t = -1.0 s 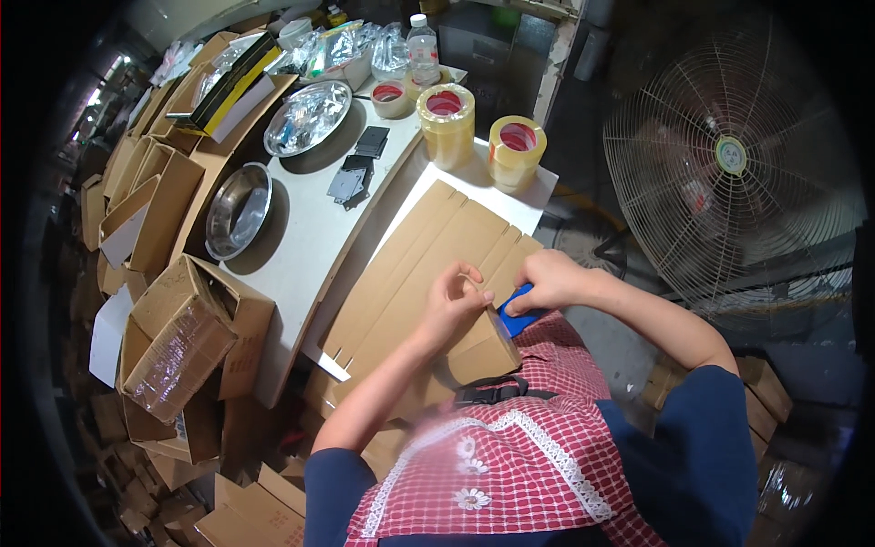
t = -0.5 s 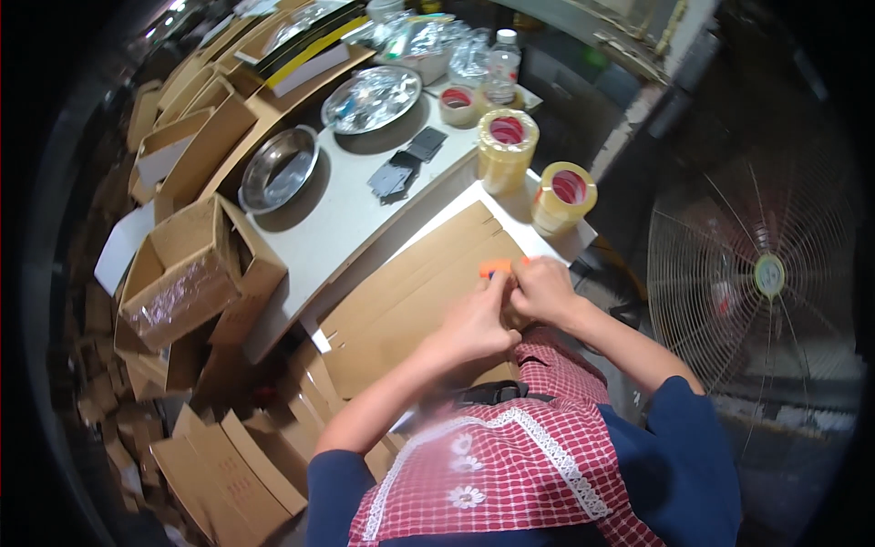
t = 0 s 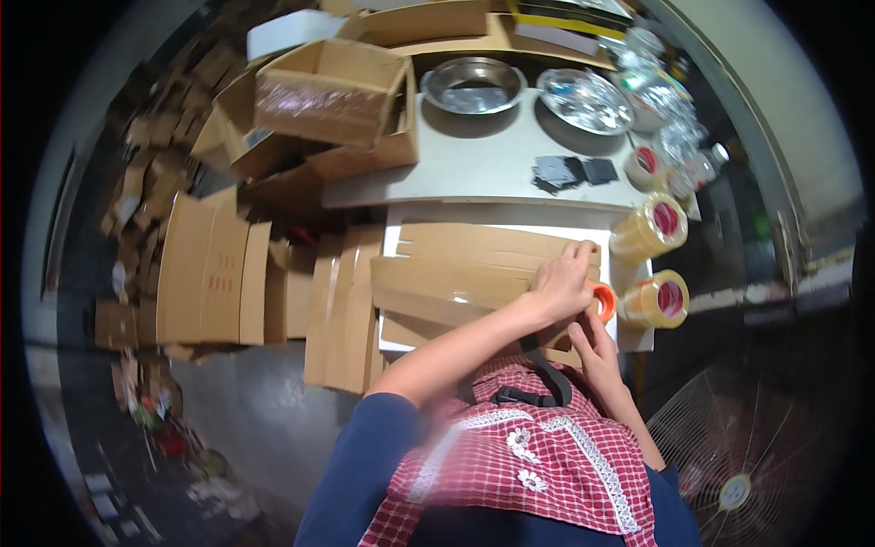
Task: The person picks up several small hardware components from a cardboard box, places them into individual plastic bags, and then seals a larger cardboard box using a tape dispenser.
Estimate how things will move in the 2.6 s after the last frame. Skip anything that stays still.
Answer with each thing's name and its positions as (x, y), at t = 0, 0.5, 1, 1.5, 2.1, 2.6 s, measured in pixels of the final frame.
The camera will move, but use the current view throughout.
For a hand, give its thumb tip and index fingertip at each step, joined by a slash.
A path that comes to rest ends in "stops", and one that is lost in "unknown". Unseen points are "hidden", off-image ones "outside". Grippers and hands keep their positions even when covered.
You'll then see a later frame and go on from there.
orange and blue tape dispenser: (599, 302) (587, 300) (575, 298) (576, 297) (597, 254) (695, 207)
long narrow taped cardboard box: (472, 295) (454, 293) (323, 295) (338, 311) (318, 310) (318, 310)
left hand: (582, 280)/(591, 252) (483, 284)/(455, 274) (324, 265)/(323, 284) (320, 286)/(323, 300) (367, 295)/(351, 277) (465, 301)/(452, 271)
right hand: (574, 323)/(576, 300) (560, 295)/(556, 280) (429, 256)/(434, 254) (550, 302)/(557, 291) (604, 293)/(612, 276) (644, 208)/(653, 176)

